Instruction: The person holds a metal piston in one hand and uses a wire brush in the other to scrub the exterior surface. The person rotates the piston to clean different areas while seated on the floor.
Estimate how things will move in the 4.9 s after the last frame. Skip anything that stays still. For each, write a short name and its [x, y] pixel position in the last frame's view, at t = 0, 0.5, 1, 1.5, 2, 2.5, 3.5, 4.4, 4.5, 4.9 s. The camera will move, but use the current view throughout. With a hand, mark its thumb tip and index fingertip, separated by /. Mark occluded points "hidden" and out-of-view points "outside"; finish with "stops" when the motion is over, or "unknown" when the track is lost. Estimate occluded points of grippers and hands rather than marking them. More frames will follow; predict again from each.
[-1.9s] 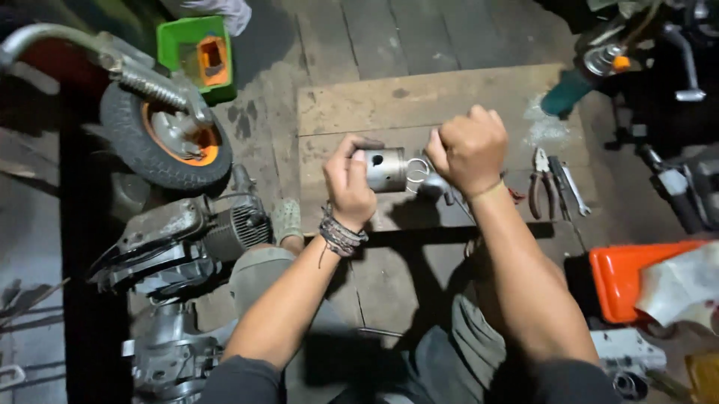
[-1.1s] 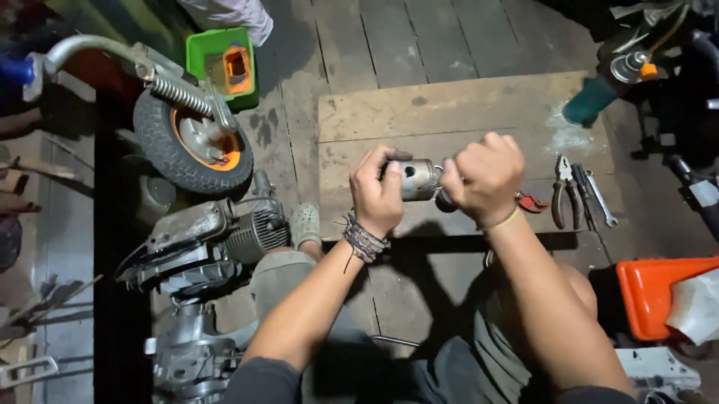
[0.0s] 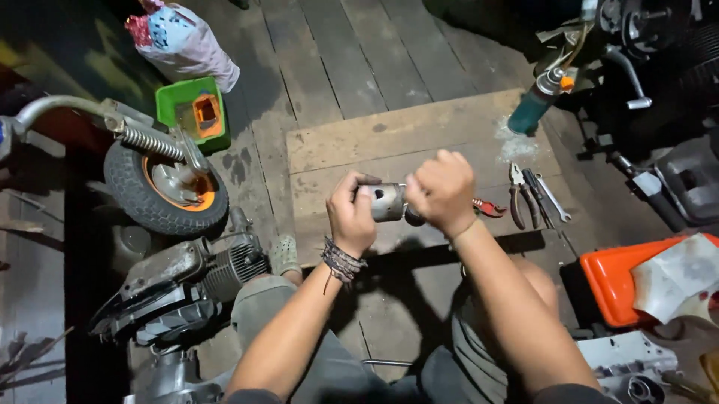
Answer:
metal piston: [383, 202] [386, 198] [382, 195] [374, 201] [360, 204] [360, 204] [355, 204] [369, 207] [366, 203] [367, 197]
left hand: [363, 186]/[379, 184] [366, 183]/[382, 180] [359, 182]/[377, 178] [353, 187]/[370, 185] [338, 191]/[356, 187] [339, 194]/[354, 187] [333, 193]/[348, 185] [348, 189]/[364, 188] [344, 189]/[363, 185] [346, 184]/[361, 180]
right hand: [409, 172]/[426, 191] [419, 168]/[438, 189] [422, 162]/[440, 182] [424, 150]/[443, 172] [419, 153]/[441, 176] [428, 157]/[441, 174] [422, 152]/[440, 177] [401, 159]/[417, 178] [422, 149]/[437, 168] [418, 157]/[433, 180]

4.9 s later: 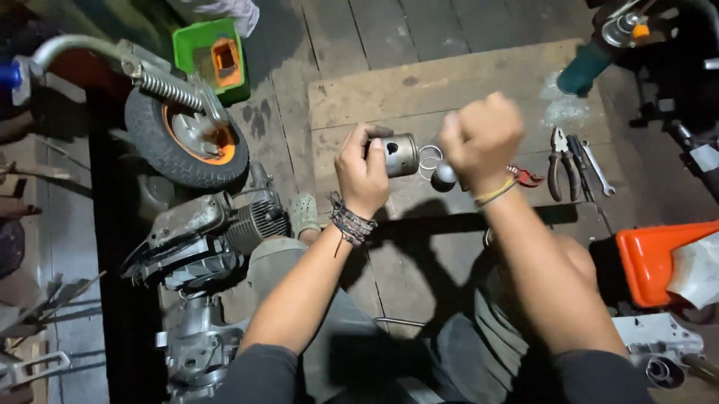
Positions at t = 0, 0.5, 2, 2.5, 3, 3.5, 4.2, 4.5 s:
metal piston: [395, 156] [395, 168] [393, 155] [384, 156] [392, 156] [395, 155] [404, 161] [412, 163]
left hand: [373, 140]/[390, 136] [374, 148]/[392, 146] [372, 144]/[387, 135] [358, 143]/[377, 134] [369, 135]/[385, 139] [377, 131]/[380, 149] [387, 139]/[396, 143] [393, 142]/[404, 146]
right hand: [454, 113]/[468, 140] [439, 112]/[454, 132] [451, 132]/[468, 160] [464, 116]/[483, 146] [426, 140]/[449, 160] [483, 89]/[505, 118] [452, 134]/[469, 157] [472, 126]/[486, 152]

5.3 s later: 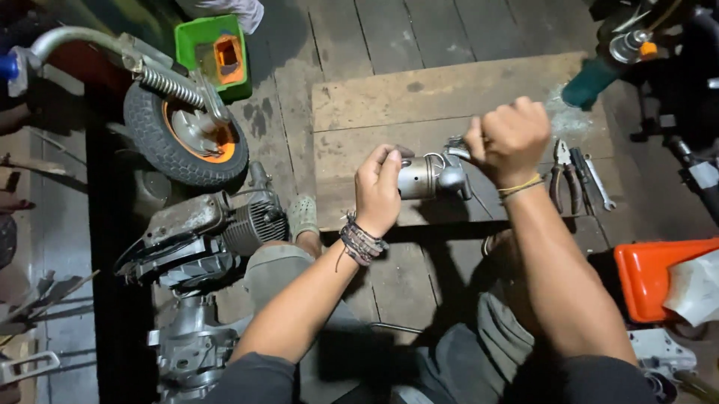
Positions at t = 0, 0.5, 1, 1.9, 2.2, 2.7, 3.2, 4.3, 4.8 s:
metal piston: [411, 178] [396, 166] [394, 162] [391, 150] [402, 154] [401, 159] [401, 155] [386, 156] [391, 158]
small wire brush: [467, 145] [459, 158] [466, 148] [478, 131] [485, 125] [464, 146] [468, 133] [458, 129] [424, 152]
left hand: [394, 150]/[411, 156] [376, 144]/[390, 150] [371, 141]/[387, 146] [373, 135]/[377, 131] [393, 140]/[393, 134] [395, 146]/[393, 140] [390, 137]/[393, 138] [365, 135]/[368, 150] [365, 135]/[369, 140]
right hand: [478, 118]/[494, 139] [468, 136]/[489, 162] [452, 146]/[467, 171] [469, 129]/[479, 132] [472, 126]/[483, 125] [453, 144]/[465, 146] [462, 135]/[462, 134] [476, 146]/[477, 138] [431, 142]/[436, 150]

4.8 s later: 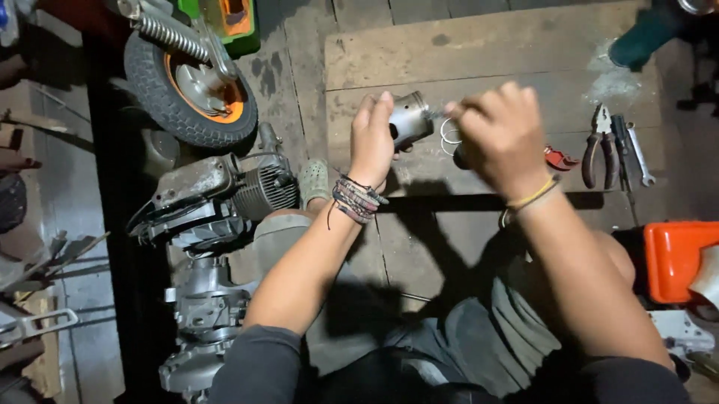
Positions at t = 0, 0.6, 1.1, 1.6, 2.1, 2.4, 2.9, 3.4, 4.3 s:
metal piston: [408, 120] [402, 107] [420, 112] [404, 103] [414, 117] [417, 107] [418, 108] [413, 110] [412, 113]
small wire brush: [448, 113] [491, 85] [471, 107] [482, 99] [494, 90] [482, 104] [476, 109] [498, 73] [487, 77]
left hand: [381, 93]/[384, 99] [381, 85]/[386, 101] [404, 97]/[404, 103] [389, 89]/[391, 84] [404, 97]/[404, 94] [405, 94]/[405, 88] [403, 90]/[403, 88] [390, 92]/[398, 102] [384, 90]/[396, 105]
right hand: [457, 101]/[462, 111] [477, 90]/[481, 89] [463, 109]/[468, 103] [478, 100]/[489, 95] [479, 93]/[496, 91] [468, 106]/[484, 101] [460, 110]/[474, 105] [493, 73]/[509, 71] [480, 81]/[491, 79]

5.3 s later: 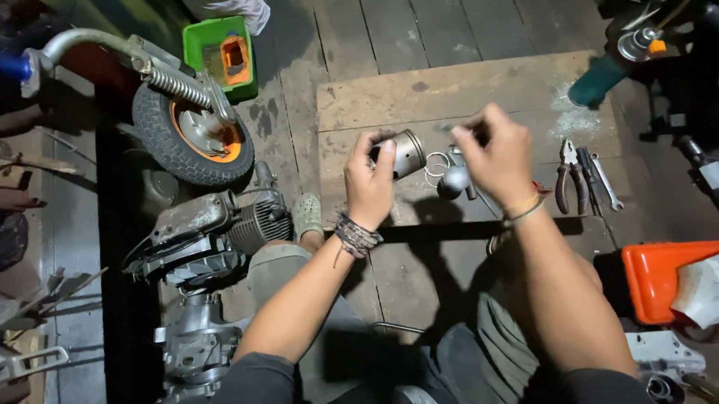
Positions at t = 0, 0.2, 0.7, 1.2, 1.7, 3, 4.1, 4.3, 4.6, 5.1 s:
small wire brush: [466, 130] [441, 150] [475, 120] [446, 159] [469, 135] [475, 137] [450, 159] [470, 130] [468, 142] [473, 144]
left hand: [388, 141]/[393, 135] [395, 145]/[391, 138] [387, 140]/[392, 131] [405, 148]/[406, 144] [383, 138]/[391, 133] [395, 146]/[401, 141] [393, 145]/[402, 141] [394, 144]/[402, 141] [391, 143]/[400, 140] [395, 149]/[404, 144]
right hand: [459, 129]/[466, 127] [435, 149]/[443, 146] [472, 120]/[485, 126] [437, 159]/[446, 153] [460, 136]/[468, 133] [463, 137]/[469, 134] [447, 160]/[450, 153] [463, 134]/[465, 128] [460, 140]/[463, 136] [467, 147]/[473, 139]

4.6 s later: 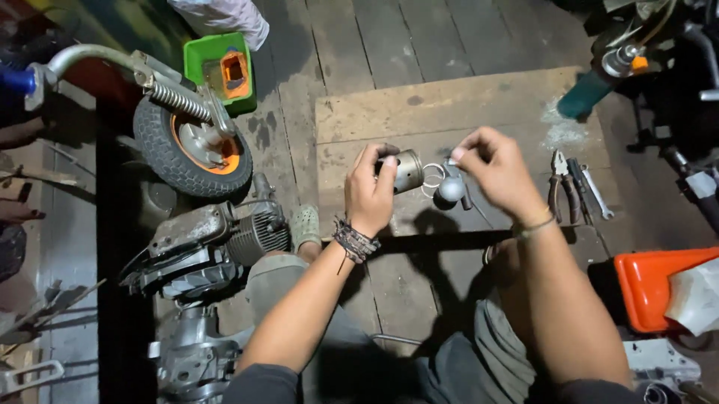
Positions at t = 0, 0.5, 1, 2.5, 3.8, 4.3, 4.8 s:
small wire brush: [462, 154] [466, 156] [447, 170] [467, 151] [455, 162] [459, 147] [457, 161]
right hand: [454, 152]/[457, 148] [461, 159]/[467, 151] [440, 170]/[442, 163] [458, 149]/[460, 140] [441, 162]/[444, 154] [454, 148]/[464, 140] [446, 159]/[449, 152]

